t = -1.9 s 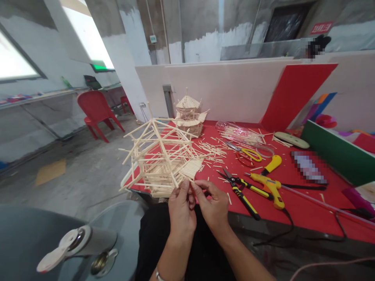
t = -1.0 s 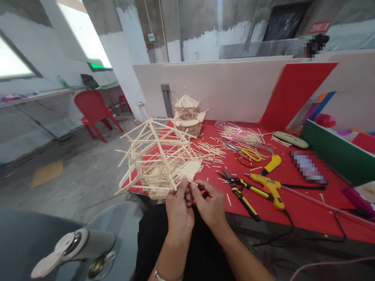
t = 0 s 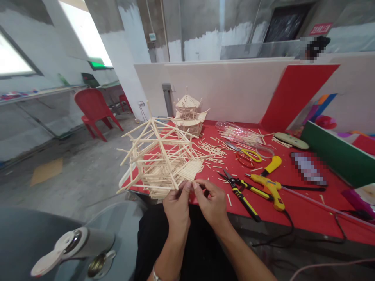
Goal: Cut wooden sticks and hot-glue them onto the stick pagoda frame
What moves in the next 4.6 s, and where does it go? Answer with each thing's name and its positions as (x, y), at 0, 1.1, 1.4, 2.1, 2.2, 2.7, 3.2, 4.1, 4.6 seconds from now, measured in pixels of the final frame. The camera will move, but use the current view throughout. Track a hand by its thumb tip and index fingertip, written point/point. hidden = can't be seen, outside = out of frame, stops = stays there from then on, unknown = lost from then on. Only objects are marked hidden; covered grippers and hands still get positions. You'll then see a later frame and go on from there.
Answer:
short wooden stick: (190, 180) (228, 210) (226, 196) (217, 186) (220, 186) (229, 189) (233, 191) (240, 199) (240, 204)
yellow and black cutting pliers: (236, 187) (236, 187) (236, 187) (278, 166) (285, 180) (242, 207) (244, 208) (248, 211) (249, 211)
left hand: (190, 183)/(187, 181) (232, 211)/(234, 213) (225, 199)/(226, 202) (218, 189)/(216, 190) (220, 188)/(217, 188) (230, 192)/(228, 194) (232, 196)/(232, 197) (239, 204)/(238, 219) (243, 207)/(242, 213)
right hand: (195, 185)/(193, 183) (234, 209)/(230, 212) (237, 201)/(244, 180) (278, 183)/(255, 180) (282, 203)/(255, 188) (255, 231)/(237, 199) (257, 234)/(237, 201) (263, 241)/(239, 203) (266, 240)/(242, 200)

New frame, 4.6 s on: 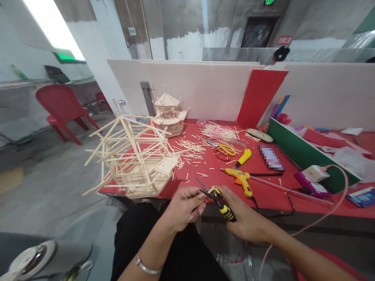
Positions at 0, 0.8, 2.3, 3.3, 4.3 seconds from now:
short wooden stick: (207, 194) (197, 186) (161, 177) (162, 173) (163, 173)
yellow and black cutting pliers: (219, 200) (217, 189) (205, 180) stops
left hand: (208, 195)/(209, 201) (200, 187)/(199, 187) (161, 176)/(160, 185) (163, 173)/(161, 182) (164, 173)/(163, 182)
right hand: (233, 224)/(214, 191) (222, 200)/(217, 183) (165, 181)/(164, 184) (185, 188)/(182, 187) (240, 182)/(243, 186)

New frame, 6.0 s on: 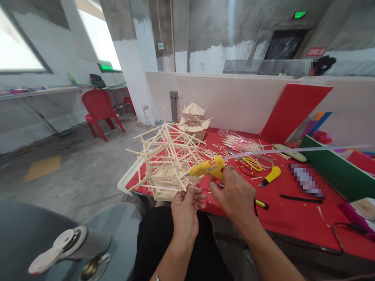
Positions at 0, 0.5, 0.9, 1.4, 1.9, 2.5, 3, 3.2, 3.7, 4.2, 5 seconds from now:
short wooden stick: (191, 183) (200, 189) (220, 197) (216, 195) (203, 189) (212, 194) (214, 202) (215, 202) (225, 195) (221, 199) hidden
yellow and black cutting pliers: (258, 203) (258, 203) (258, 203) (258, 203) (239, 193) (250, 195) (235, 218) (234, 219) (232, 193) stops
yellow hot glue gun: (212, 167) (273, 181) (278, 190) stops
scissors with red and yellow handles: (246, 162) (246, 162) (246, 162) (246, 162) (246, 162) (246, 162) (246, 162) (246, 162) (246, 162) (250, 182) (266, 262)
left hand: (198, 184)/(194, 187) (207, 193)/(205, 195) (227, 203)/(219, 193) (221, 198)/(220, 196) (209, 193)/(207, 190) (216, 197)/(215, 196) (217, 202)/(221, 211) (217, 202)/(219, 210) (227, 199)/(225, 198) (224, 202)/(223, 202) (239, 253)/(254, 262)
right hand: (214, 177)/(221, 170) (265, 188)/(278, 192) (272, 193)/(282, 190) (240, 209)/(248, 193) (240, 208)/(248, 194) (261, 212)/(237, 215) (248, 246)/(234, 206) (250, 246)/(233, 205) (244, 172)/(246, 167) unknown

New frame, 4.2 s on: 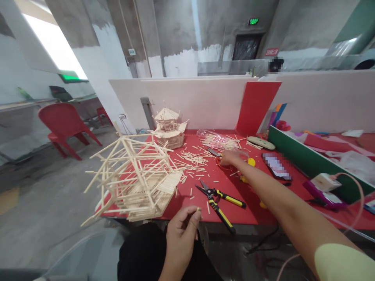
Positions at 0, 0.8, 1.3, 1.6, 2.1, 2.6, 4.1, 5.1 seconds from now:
short wooden stick: (197, 209) hidden hidden hidden hidden hidden hidden (173, 201)
scissors with red and yellow handles: (229, 183) outside outside outside (235, 263) (230, 238) (226, 223) (211, 171)
left hand: (199, 213)/(201, 211) (210, 274)/(226, 280) outside outside (205, 258)/(215, 261) (206, 238)/(210, 245) (204, 216)/(204, 233) (171, 198)/(170, 200)

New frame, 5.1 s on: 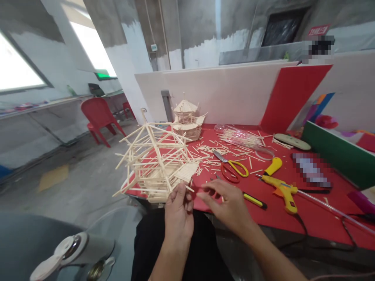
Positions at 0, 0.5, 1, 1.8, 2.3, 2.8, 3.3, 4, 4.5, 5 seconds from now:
short wooden stick: (188, 187) (182, 181) (182, 181) (183, 182) (183, 181) (182, 185) stops
yellow hot glue gun: (284, 188) (284, 188) (284, 188) (284, 188) (285, 187) (303, 184) (212, 165) (199, 165) stops
left hand: (186, 183)/(185, 186) (183, 182)/(181, 185) (182, 179)/(178, 185) (184, 178)/(178, 182) (186, 177)/(178, 180) (183, 182)/(179, 182) (186, 187)/(182, 186) stops
right hand: (204, 190)/(203, 187) (187, 185)/(187, 186) (187, 187)/(189, 185) (193, 191)/(193, 188) (283, 189)/(294, 198) (293, 190)/(295, 194) (204, 176)/(218, 172) (201, 173)/(206, 163) stops

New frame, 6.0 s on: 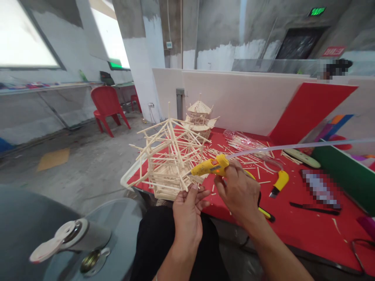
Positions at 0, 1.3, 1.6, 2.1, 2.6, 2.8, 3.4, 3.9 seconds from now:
yellow hot glue gun: (214, 165) (218, 168) (220, 169) (226, 172) (230, 175) (231, 176) (247, 179) (274, 186)
right hand: (221, 173)/(224, 165) (225, 176)/(228, 169) (227, 177)/(230, 168) (232, 180)/(237, 170) (238, 182)/(241, 174) (238, 183)/(241, 176) (244, 188)/(257, 183) (267, 195)/(275, 202)

